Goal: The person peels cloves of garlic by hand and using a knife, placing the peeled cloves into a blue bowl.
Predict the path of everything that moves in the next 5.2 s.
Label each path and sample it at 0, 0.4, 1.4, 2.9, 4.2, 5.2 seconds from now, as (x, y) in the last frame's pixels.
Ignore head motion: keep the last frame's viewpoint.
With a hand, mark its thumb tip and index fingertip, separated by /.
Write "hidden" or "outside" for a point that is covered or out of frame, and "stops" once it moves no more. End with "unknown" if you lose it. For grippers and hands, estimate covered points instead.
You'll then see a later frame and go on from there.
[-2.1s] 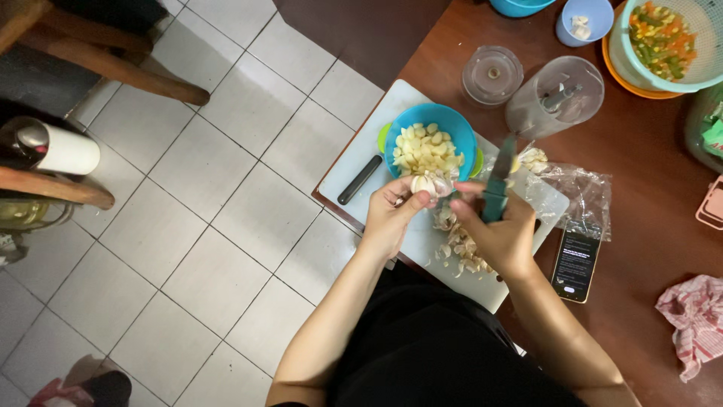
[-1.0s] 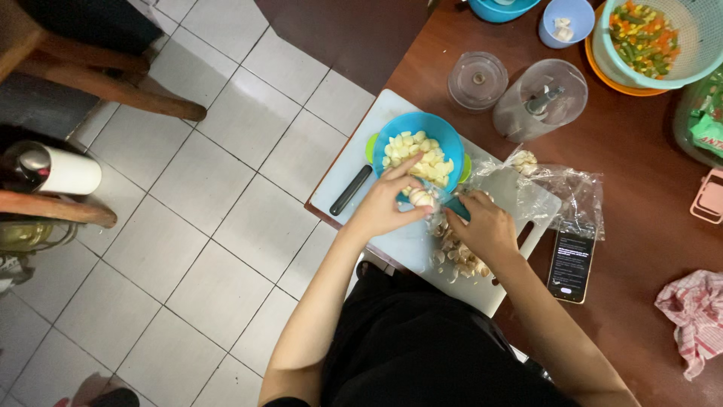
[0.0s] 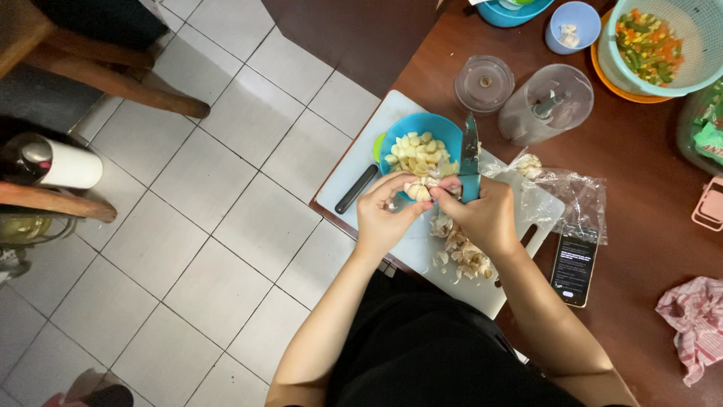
teal kitchen knife: (470, 164) (477, 162) (466, 162) (469, 185) (445, 193) (477, 178)
partial garlic bulb: (419, 189) (423, 185) (418, 194) (422, 206) (429, 177) (435, 182)
left hand: (430, 206)/(414, 181) (437, 195)/(418, 175) (435, 196)/(436, 184) (420, 187)/(423, 185) (426, 183)/(427, 174) (432, 190)/(432, 180)
right hand: (436, 191)/(439, 187) (441, 181)/(443, 178) (448, 181)/(448, 189) (443, 201)/(450, 196) (451, 216)/(445, 220) (454, 195)/(460, 176)

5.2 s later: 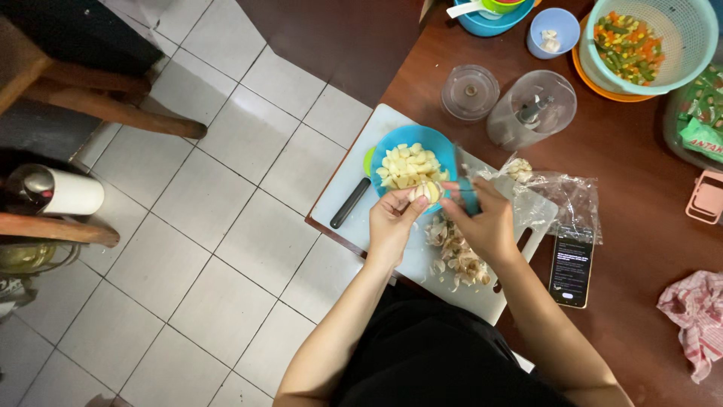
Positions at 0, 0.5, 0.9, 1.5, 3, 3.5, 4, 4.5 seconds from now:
teal kitchen knife: (465, 187) (439, 175) (424, 180) (414, 177) (467, 180) (465, 148) (451, 159) (446, 152)
partial garlic bulb: (425, 192) (419, 191) (414, 188) (409, 188) (419, 206) hidden hidden hidden
pale garlic clove: hidden hidden hidden hidden (442, 198) (434, 179) (423, 184) hidden
left hand: (423, 200)/(423, 190) (418, 199)/(416, 190) (415, 195)/(413, 187) (418, 190)/(409, 182) (435, 200)/(432, 195) (407, 189)/(408, 187) (391, 173)/(394, 169) (387, 166)/(390, 163)
right hand: (444, 204)/(449, 185) (435, 195)/(435, 188) (425, 198)/(429, 180) (421, 195)/(420, 168) (443, 208)/(449, 192) (442, 177)/(436, 172) (427, 186)/(421, 177) (432, 182)/(434, 175)

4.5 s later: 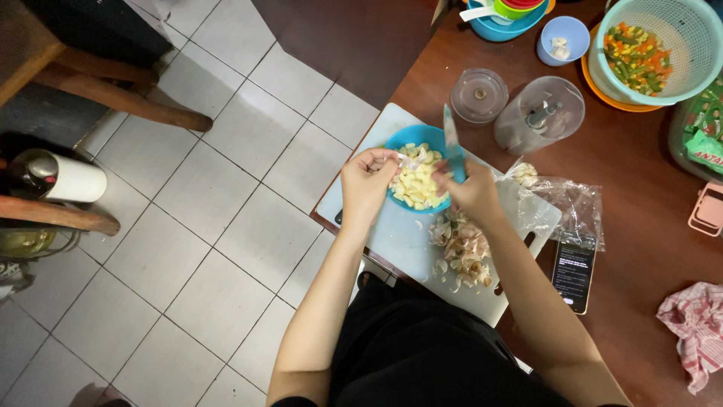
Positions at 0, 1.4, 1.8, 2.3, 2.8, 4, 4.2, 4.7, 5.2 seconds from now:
teal kitchen knife: (454, 149) (467, 152) (515, 152) (518, 163) (485, 178) (449, 198) stops
pink-skinned garlic clove: hidden (453, 176) (483, 173) (491, 179) (472, 193) (438, 193) (440, 194) (439, 193) (439, 184)
left hand: (395, 159)/(398, 156) (418, 204)/(425, 201) (414, 195)/(416, 198) (447, 246)/(448, 240) (454, 202)/(454, 182) (433, 192)/(438, 189) (434, 191)/(438, 188) (433, 190)/(438, 188) (430, 183)/(436, 180)
right hand: (438, 178)/(441, 172) (455, 180)/(462, 174) (486, 177)/(494, 171) (504, 181)/(497, 176) (485, 191)/(469, 198) (463, 221)/(455, 190) (462, 221)/(456, 187) (460, 216)/(458, 191) (465, 197)/(451, 187)

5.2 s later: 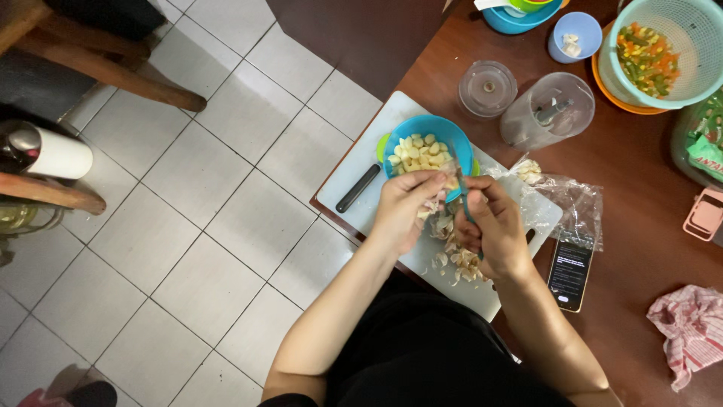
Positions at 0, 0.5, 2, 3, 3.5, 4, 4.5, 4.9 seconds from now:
teal kitchen knife: (463, 192) (474, 184) (474, 204) (487, 208) (479, 213) (471, 208) (484, 212) (494, 202)
pink-skinned garlic clove: (450, 180) (463, 179) (466, 202) (459, 200) (465, 197) (459, 204) (472, 200) (460, 197)
left hand: (440, 178)/(446, 175) (462, 198)/(456, 180) (467, 207)/(471, 194) (453, 203)/(456, 190) (453, 204)/(457, 190) (456, 206)/(459, 198) (461, 207)/(463, 195) (453, 205)/(447, 179)
right hand: (477, 194)/(462, 183) (488, 193)/(475, 185) (483, 221)/(477, 193) (506, 208)/(484, 224) (486, 229)/(475, 194) (478, 229)/(476, 196) (498, 219)/(475, 194) (510, 208)/(484, 208)

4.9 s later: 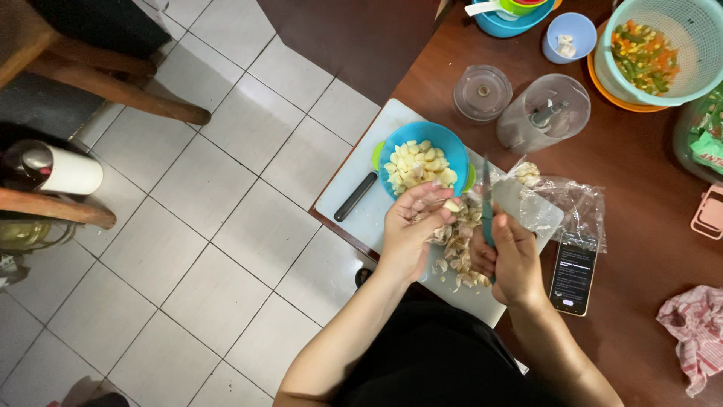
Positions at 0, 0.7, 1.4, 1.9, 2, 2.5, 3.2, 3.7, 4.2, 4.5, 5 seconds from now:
teal kitchen knife: (487, 209) (487, 248) (493, 237) (414, 162) (434, 162) (498, 240) (507, 234) (506, 211) (520, 211) (525, 214) (530, 218)
plump garlic clove with loose skin: hidden hidden hidden (424, 254) (415, 250) (413, 229) (452, 253) (458, 239) (470, 219) (476, 227) (474, 229)
left hand: (444, 213)/(438, 186) (457, 251)/(460, 245) (461, 255)/(461, 238) (416, 255)/(421, 229) (411, 251)/(410, 224) (413, 241)/(412, 211) (445, 278)/(444, 251) (449, 259)/(446, 234) (422, 240)/(425, 209) (468, 249)/(465, 230) (458, 238)/(458, 230)
right hand: (502, 215)/(477, 215) (483, 257)/(482, 257) (476, 239)/(476, 217) (421, 175)/(426, 164) (431, 178)/(444, 174) (475, 255)/(479, 242) (461, 255)/(459, 236) (465, 236)/(463, 221) (483, 223)/(484, 217) (486, 230)/(479, 224) (486, 234)/(485, 226)

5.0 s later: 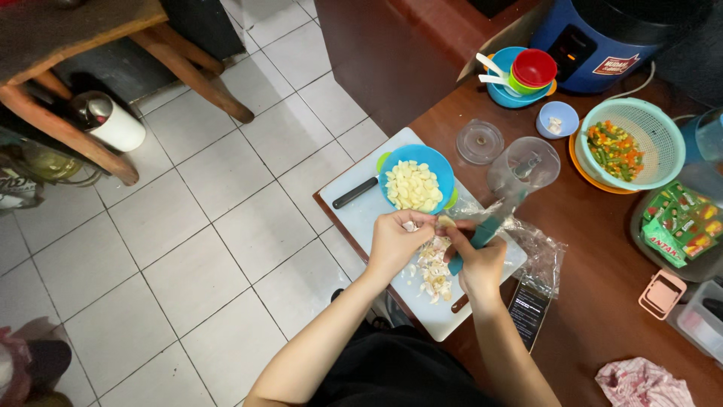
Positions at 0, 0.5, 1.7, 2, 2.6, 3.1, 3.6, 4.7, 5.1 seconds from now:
teal kitchen knife: (490, 224) (455, 213) (449, 235) (464, 229) (485, 229) (487, 226) (476, 225) (472, 200) (462, 193)
plump garlic clove with loose skin: (445, 223) (429, 219) hidden hidden hidden hidden hidden hidden hidden
small white garlic cluster: hidden hidden hidden hidden (448, 230) (450, 228) (448, 224) (418, 206) (420, 200)
left hand: (430, 226)/(432, 222) (423, 228)/(426, 226) (411, 230)/(430, 234) (425, 236)/(430, 219) (445, 242)/(446, 226) (450, 240)/(449, 221) (445, 237)/(441, 220) (420, 216)/(415, 204) (417, 209)/(413, 198)
right hand: (453, 229)/(454, 224) (435, 224)/(435, 216) (423, 242)/(433, 237) (435, 241)/(440, 237) (455, 241)/(462, 233) (455, 238)/(457, 231) (463, 238)/(460, 233) (448, 215)/(440, 221) (438, 204)/(440, 194)

